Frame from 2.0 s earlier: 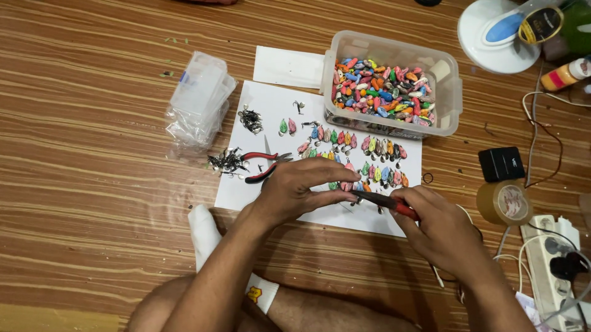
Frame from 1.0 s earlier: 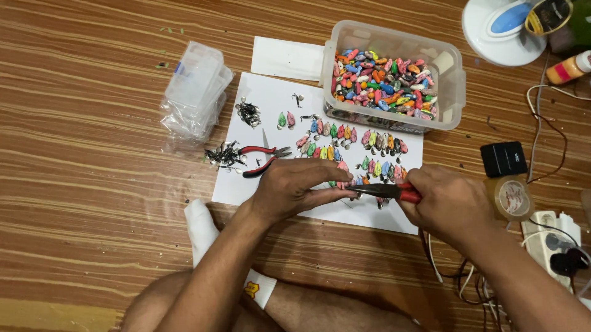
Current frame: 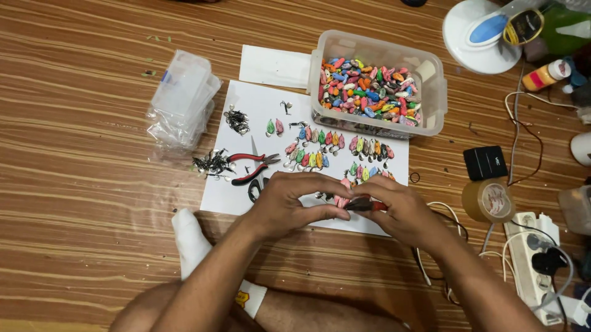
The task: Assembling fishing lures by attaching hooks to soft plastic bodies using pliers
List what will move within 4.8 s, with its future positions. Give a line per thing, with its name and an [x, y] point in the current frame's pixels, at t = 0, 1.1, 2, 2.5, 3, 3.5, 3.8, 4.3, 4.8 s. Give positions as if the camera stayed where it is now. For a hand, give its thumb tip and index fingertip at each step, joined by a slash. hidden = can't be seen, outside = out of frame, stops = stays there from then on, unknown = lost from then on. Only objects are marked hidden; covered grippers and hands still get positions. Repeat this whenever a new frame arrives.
red-handled long-nose pliers: [368, 206] [371, 210] [364, 207] [339, 199] [321, 194] [316, 210] [311, 224] stops
pink soft lure: [343, 197] [352, 211] [344, 207] [349, 221] [306, 153] [319, 190] [332, 199] [333, 203] [335, 207]
left hand: [340, 214]/[347, 197] [342, 231]/[357, 217] [341, 226]/[358, 198] [340, 239]/[361, 214] [313, 174]/[311, 140] [317, 203]/[323, 185] [325, 212]/[339, 191] [331, 217]/[342, 195] [333, 218]/[346, 195]
right hand: [360, 212]/[352, 195] [359, 217]/[366, 220] [346, 217]/[336, 200] [356, 229]/[362, 226] [326, 212]/[330, 204] [301, 215]/[311, 203] [348, 216]/[347, 206] [343, 208]/[340, 204] [347, 208]/[340, 206]

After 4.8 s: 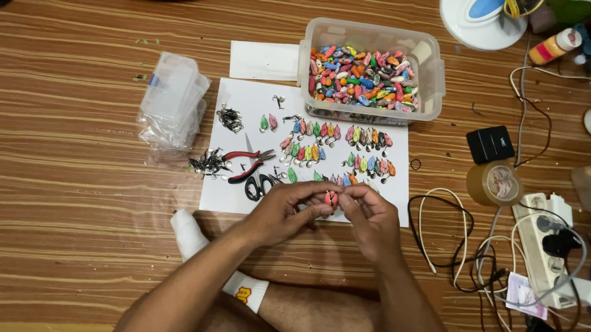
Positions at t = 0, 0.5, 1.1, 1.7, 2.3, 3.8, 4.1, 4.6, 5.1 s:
pink soft lure: [331, 198] [334, 197] [334, 198] [326, 192] [322, 194] [323, 190] [323, 188] [329, 187] [329, 183]
left hand: [329, 210]/[341, 186] [328, 206]/[345, 180] [324, 198]/[336, 187] [317, 195]/[327, 178] [316, 196]/[325, 182] [316, 194]/[323, 178] [319, 194]/[320, 180] [318, 189]/[316, 179] [319, 186]/[320, 172]
right hand: [344, 199]/[338, 196] [339, 204]/[339, 192] [341, 207]/[345, 194] [335, 207]/[346, 195] [332, 210]/[343, 200] [332, 203]/[343, 193] [335, 197]/[337, 183] [324, 196]/[330, 185] [326, 191]/[335, 177]

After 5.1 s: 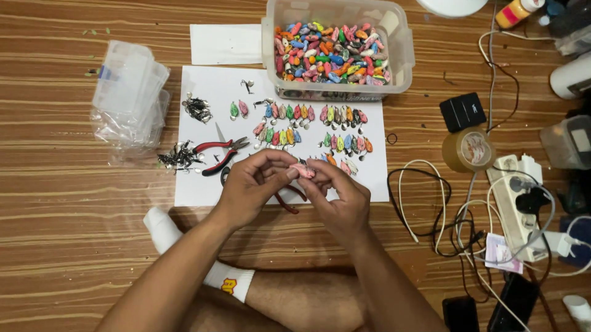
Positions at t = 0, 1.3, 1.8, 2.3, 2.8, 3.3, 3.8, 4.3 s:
red-handled long-nose pliers: [288, 197] [288, 197] [288, 197] [288, 197] [288, 197] [288, 197] [288, 197] [263, 190]
pink soft lure: [303, 171] hidden [363, 171] stops
green soft lure: [265, 163] [265, 163] [268, 159] [238, 146] [228, 153] [245, 172] [236, 169] [235, 165]
dark hook with spinner blade: hidden [256, 167] [256, 167] [256, 167] [266, 152] [284, 174] [278, 171] [274, 162]
left hand: [295, 174]/[295, 159] [245, 133]/[247, 119] [261, 146]/[260, 133] [244, 139]/[245, 125] [254, 147]/[259, 145] [279, 166]/[283, 161] [276, 162]/[277, 158] [273, 160]/[275, 153]
right hand: [303, 179]/[311, 163] [339, 160]/[339, 149] [272, 166]/[278, 150] [265, 172]/[268, 165] [269, 160]/[272, 163] [292, 179]/[300, 172] [285, 177]/[286, 172] [278, 189]/[283, 175]

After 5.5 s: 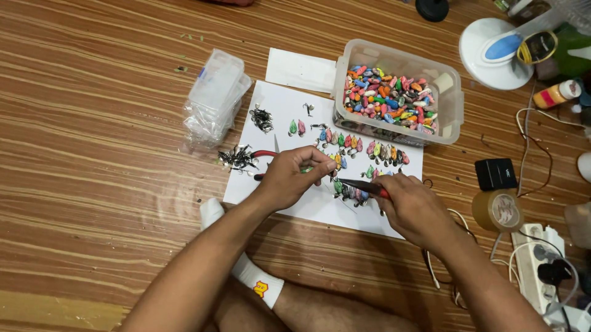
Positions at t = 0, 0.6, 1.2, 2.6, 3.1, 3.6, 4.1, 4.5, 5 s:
red-handled long-nose pliers: [371, 188] [369, 188] [370, 185] [306, 198] stops
green soft lure: [307, 169] [308, 170] hidden [290, 156] [300, 162] [299, 165] [303, 168] [304, 170] [303, 183]
dark hook with spinner blade: [333, 177] [333, 179] [332, 183] hidden hidden [321, 174] [326, 177] [327, 180] hidden
thin metal needle: hidden hidden hidden hidden hidden hidden [349, 171] [345, 172] [336, 178]
left hand: [333, 167]/[334, 167] [333, 167]/[335, 167] [332, 169]/[334, 170] [312, 158]/[315, 146] [317, 163]/[326, 153] [320, 166]/[328, 155] [325, 166]/[330, 158] [327, 169]/[332, 160] [316, 190]/[321, 159]
right hand: [380, 200]/[375, 181] [381, 200]/[382, 190] [377, 185]/[391, 177] [316, 181]/[320, 182] [408, 184]/[403, 182] [370, 184]/[368, 169] [383, 177]/[378, 173] [382, 179]/[379, 176] [328, 183]/[318, 180]

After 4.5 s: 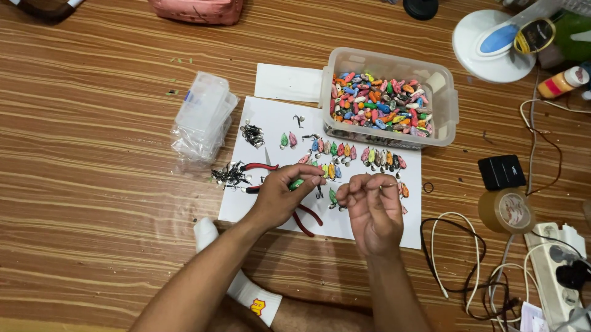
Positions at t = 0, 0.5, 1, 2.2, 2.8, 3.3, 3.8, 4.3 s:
green soft lure: [296, 184] [298, 197] [300, 191] hidden [307, 164] [293, 149] [313, 165] [310, 162]
thin metal needle: [338, 183] [330, 189] [323, 195] hidden hidden [363, 183] [328, 185] [326, 188]
left hand: [320, 181]/[324, 171] [311, 203]/[314, 171] [316, 197]/[318, 192] [319, 197]/[319, 193] [316, 173]/[312, 155] [283, 144]/[288, 130] [300, 163]/[316, 148] [297, 161]/[312, 147]
right hand: [376, 188]/[373, 185] [322, 195]/[313, 193] [327, 199]/[327, 193] [328, 194]/[325, 188] [386, 175]/[386, 172] [366, 184]/[370, 175] [333, 202]/[336, 190] [332, 203]/[334, 192]

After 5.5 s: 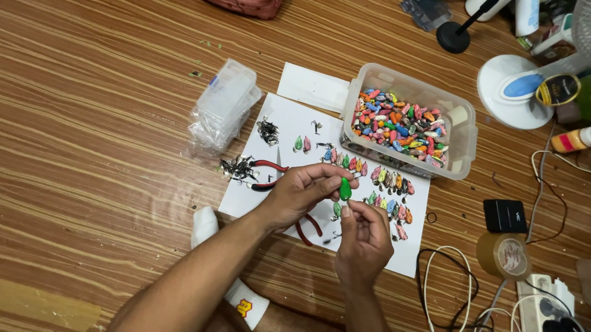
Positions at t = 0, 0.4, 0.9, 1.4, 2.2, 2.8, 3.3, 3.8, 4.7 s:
green soft lure: [345, 189] [346, 189] [342, 190] [337, 195] [337, 197] [327, 179] [330, 205] [330, 203] [325, 213]
thin metal needle: [348, 203] [349, 204] [346, 205] hidden hidden [327, 204] hidden hidden hidden
left hand: [336, 185]/[350, 179] [337, 184]/[351, 180] [334, 180]/[347, 176] [332, 185]/[342, 183] [340, 208]/[335, 185] [332, 186]/[325, 172] [331, 206]/[335, 198] [323, 208]/[333, 196] [328, 221]/[329, 208]
right hand: [345, 212]/[349, 203] [346, 213]/[349, 206] [345, 210]/[349, 206] [337, 210]/[340, 207] [325, 214]/[330, 214] [325, 212]/[327, 211] [356, 207]/[356, 208] [341, 215]/[343, 196] [344, 220]/[344, 216]

